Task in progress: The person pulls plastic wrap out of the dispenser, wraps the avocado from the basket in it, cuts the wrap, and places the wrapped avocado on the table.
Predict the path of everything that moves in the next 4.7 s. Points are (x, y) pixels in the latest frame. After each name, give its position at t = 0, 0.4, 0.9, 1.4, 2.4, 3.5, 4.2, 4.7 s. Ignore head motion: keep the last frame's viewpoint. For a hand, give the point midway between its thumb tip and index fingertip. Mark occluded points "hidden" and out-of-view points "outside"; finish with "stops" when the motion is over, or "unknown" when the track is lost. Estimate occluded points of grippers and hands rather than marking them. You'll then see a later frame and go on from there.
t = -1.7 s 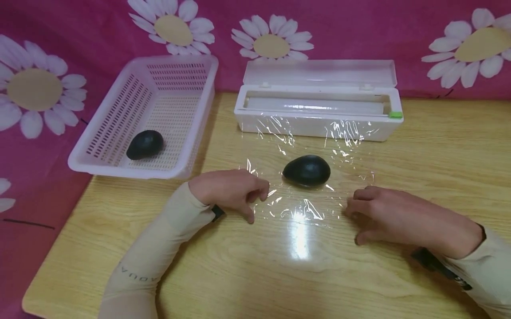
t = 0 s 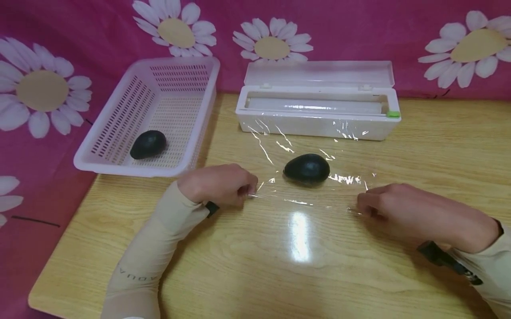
dark green avocado: (307, 169) (307, 169) (309, 182) (310, 179) (309, 173) stops
clear plastic wrap sheet: (307, 167) (308, 166) (309, 166) (310, 165) (311, 161) (312, 157) (312, 155) (312, 151)
left hand: (245, 195) (243, 196) (245, 198) (245, 192) (251, 173) (257, 161) (275, 158) (287, 157)
right hand: (367, 216) (365, 219) (372, 219) (370, 217) (373, 197) (366, 172) (360, 167) (341, 161)

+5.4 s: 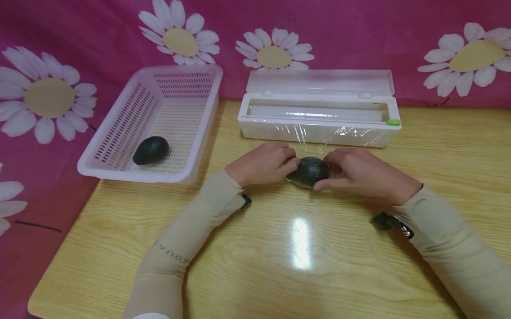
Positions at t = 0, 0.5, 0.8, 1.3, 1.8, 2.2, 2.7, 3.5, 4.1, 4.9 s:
left hand: (295, 165) (298, 162) (300, 162) (312, 162) (316, 173) (315, 171) (315, 171) (313, 171) (307, 169) (308, 160)
right hand: (321, 182) (319, 181) (320, 182) (316, 174) (314, 174) (317, 169) (320, 170) (317, 171) (316, 171) (314, 163)

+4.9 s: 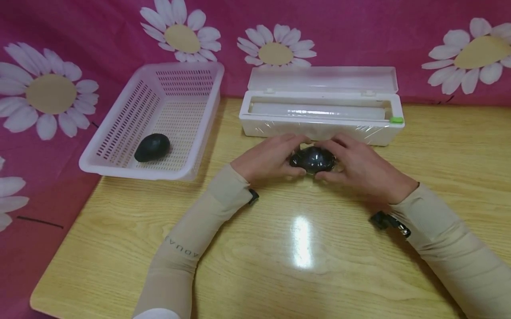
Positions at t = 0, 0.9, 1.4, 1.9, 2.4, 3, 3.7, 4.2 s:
dark green avocado: (312, 160) (312, 160) (312, 163) (312, 165) (312, 168) stops
clear plastic wrap sheet: (314, 146) (314, 146) (314, 148) (314, 150) (315, 152) (314, 153) (314, 154) (320, 155)
right hand: (316, 161) (318, 162) (320, 165) (319, 164) (321, 161) (320, 160) (321, 159) (342, 143)

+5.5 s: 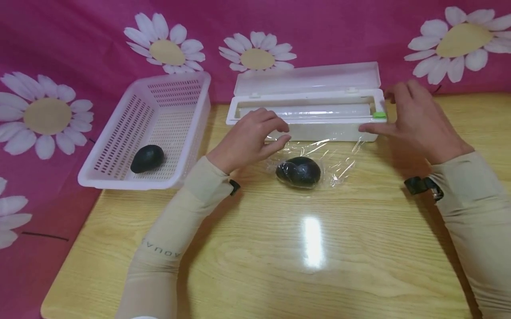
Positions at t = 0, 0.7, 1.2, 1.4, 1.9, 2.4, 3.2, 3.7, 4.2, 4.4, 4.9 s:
left hand: (290, 137) (305, 132) (333, 119) (348, 115) (382, 116) (380, 118) (372, 118) (354, 119) (338, 120) (332, 120) (314, 121)

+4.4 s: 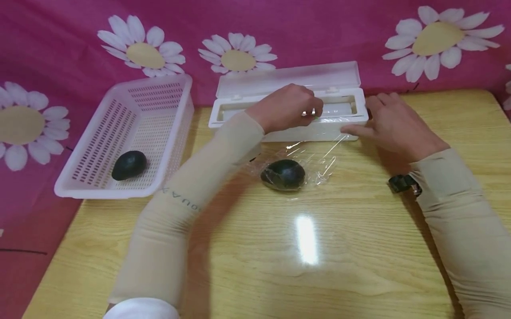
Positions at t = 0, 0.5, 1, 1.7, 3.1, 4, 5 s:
left hand: (314, 121) (296, 122) (287, 122) (280, 123) (235, 124) (219, 122) (275, 178)

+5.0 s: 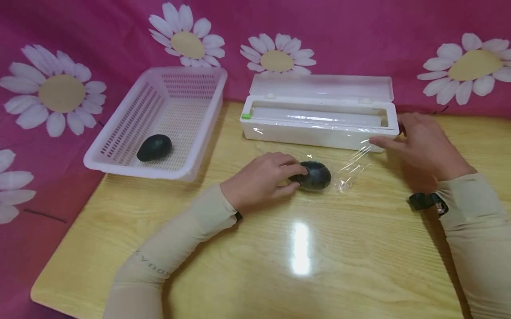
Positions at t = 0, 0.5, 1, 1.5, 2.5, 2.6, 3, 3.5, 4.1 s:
dark green avocado: (311, 175) (313, 171) (312, 169) (312, 167) (311, 163) (311, 163) (311, 164) (311, 170) (313, 173)
clear plastic wrap sheet: (315, 159) (317, 156) (316, 156) (314, 156) (311, 157) (311, 156) (311, 159) (310, 167) (312, 171)
left hand: (304, 179) (310, 171) (309, 165) (309, 164) (299, 156) (297, 155) (292, 159) (294, 162) (297, 165)
right hand: (379, 136) (379, 134) (388, 127) (322, 164) (318, 164) (317, 164) (319, 166) (317, 172) (319, 174)

